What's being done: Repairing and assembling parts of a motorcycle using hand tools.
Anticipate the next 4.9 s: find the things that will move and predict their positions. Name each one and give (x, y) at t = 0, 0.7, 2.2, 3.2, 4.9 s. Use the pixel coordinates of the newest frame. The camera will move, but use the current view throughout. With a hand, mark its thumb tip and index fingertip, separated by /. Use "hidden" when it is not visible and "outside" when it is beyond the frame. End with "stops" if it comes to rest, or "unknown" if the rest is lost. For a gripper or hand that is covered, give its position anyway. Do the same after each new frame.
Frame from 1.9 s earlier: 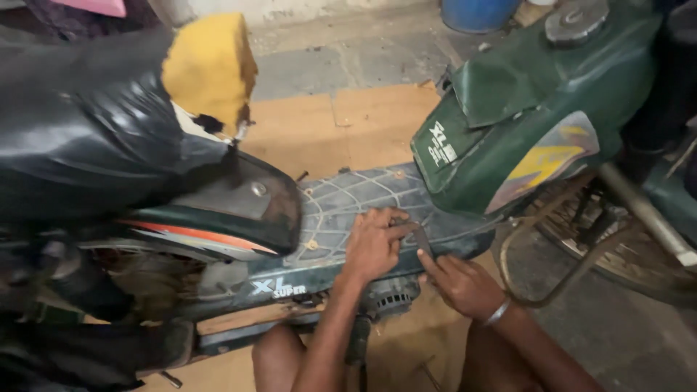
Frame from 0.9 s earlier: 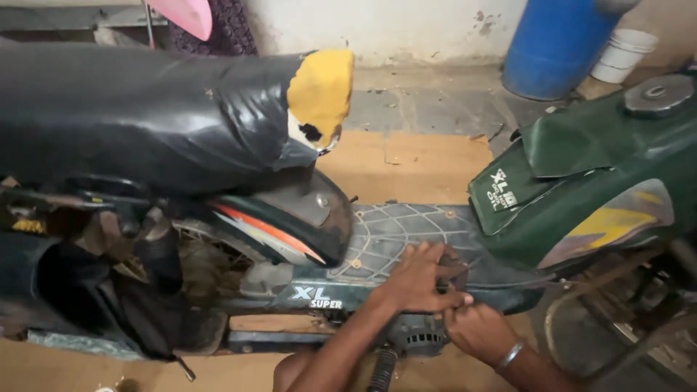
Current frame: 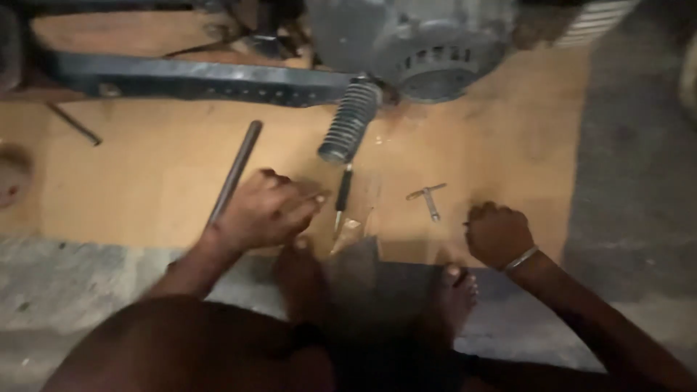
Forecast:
flat black spanner: (468, 223) (462, 227) (479, 236) stops
left hand: (308, 211)/(321, 199) (265, 190)/(269, 168) (350, 188)/(364, 177) (400, 155)/(405, 141) unknown
right hand: (469, 234)/(480, 227) (454, 227)/(465, 219) (503, 336)/(511, 330) (472, 321)/(479, 317) unknown

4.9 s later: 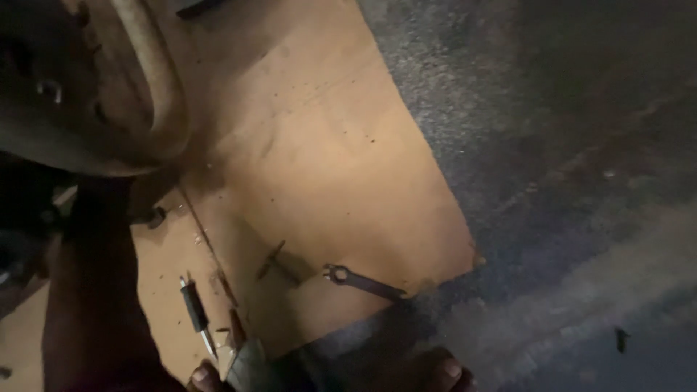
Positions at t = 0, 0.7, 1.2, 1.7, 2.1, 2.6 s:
dark bolt: (622, 340) (622, 340) (622, 340) (622, 340) (685, 362) hidden

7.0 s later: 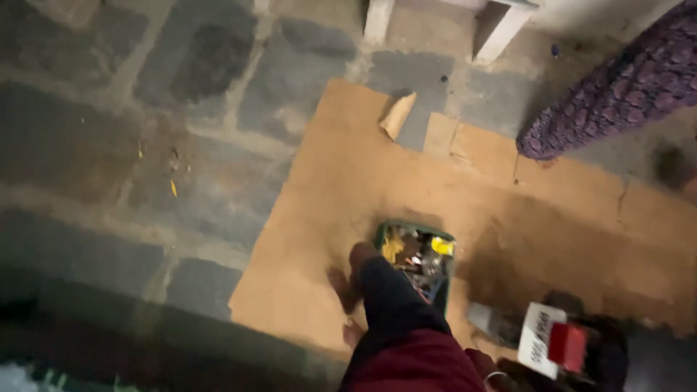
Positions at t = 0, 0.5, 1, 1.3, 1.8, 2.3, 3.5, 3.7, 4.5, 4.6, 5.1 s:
right hand: (437, 378)/(438, 380) (407, 182)/(407, 186) (382, 37)/(381, 39) outside outside outside outside outside outside outside outside

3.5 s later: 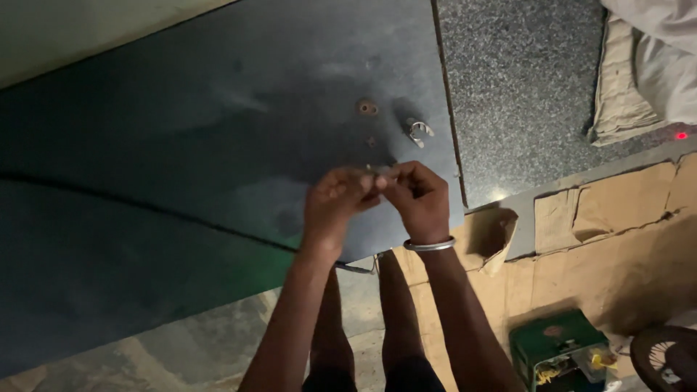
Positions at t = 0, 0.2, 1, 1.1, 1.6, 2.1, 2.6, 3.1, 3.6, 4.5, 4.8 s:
dark bolt: (383, 172) (389, 171) (409, 168) (406, 168) (400, 168) (399, 189) (400, 191) (416, 195) (430, 198) hidden hidden
rusty flat washer: (365, 107) (365, 107) (371, 111) (371, 112) (388, 166) (395, 180) (398, 192) hidden hidden hidden hidden
left hand: (366, 181)/(365, 177) (360, 147)/(354, 137) (370, 114)/(363, 100) (370, 113)/(361, 104) (378, 169)/(380, 164) (386, 181)/(391, 177) (394, 198)/(394, 191) (424, 243)/(419, 234) (423, 229)/(405, 230) (579, 261)/(614, 295) (502, 220)/(510, 202)
right hand: (385, 180)/(391, 178) (409, 163)/(404, 156) (417, 175)/(419, 165) (414, 174)/(414, 162) (396, 190)/(405, 173) (403, 199)/(405, 186) (407, 199)/(410, 184) (430, 200)/(421, 198) (443, 202)/(438, 201) (643, 302)/(641, 301) (652, 310)/(656, 306)

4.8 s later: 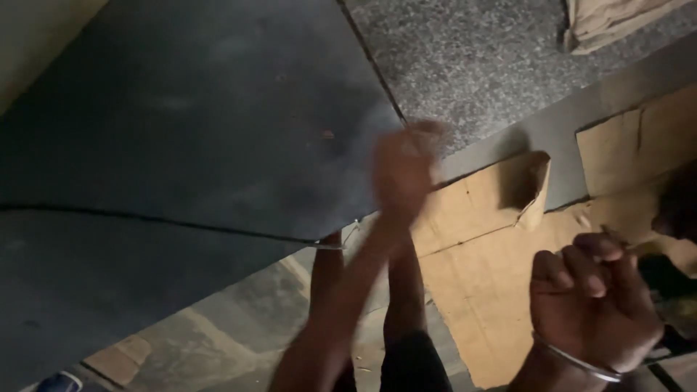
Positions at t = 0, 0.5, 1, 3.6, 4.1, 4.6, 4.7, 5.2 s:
left hand: (456, 173)/(462, 150) (321, 135)/(325, 127) (293, 115)/(274, 107) unknown
right hand: (633, 261)/(634, 256) (613, 244)/(599, 238) (606, 238)/(597, 237) outside outside outside outside outside

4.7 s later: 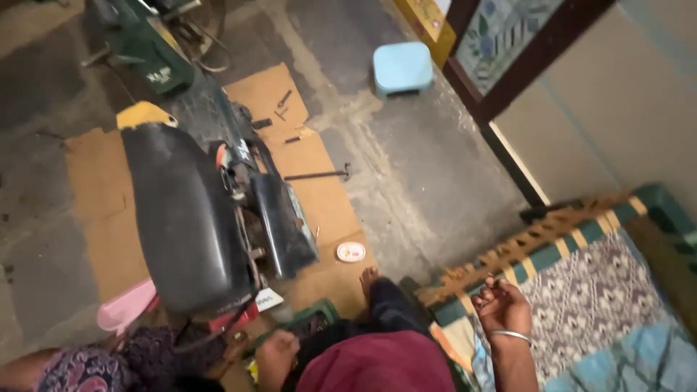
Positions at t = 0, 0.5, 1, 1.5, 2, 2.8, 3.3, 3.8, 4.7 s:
dark bolt: hidden hidden hidden hidden hidden hidden (243, 100) (214, 125) (209, 126)
left hand: (296, 345)/(292, 344) (289, 155)/(291, 154) (272, 126)/(271, 126) (282, 109)/(283, 110) (290, 129)/(290, 131) (280, 129)/(278, 131) (245, 96)/(239, 99) (215, 130)/(217, 129) (226, 133)/(224, 138)
right hand: (504, 283)/(500, 284) (444, 114)/(441, 117) outside outside (266, 22)/(266, 23) (262, 86)/(261, 87) (244, 98)/(242, 99) (216, 127)/(211, 129) (213, 131)/(210, 133)

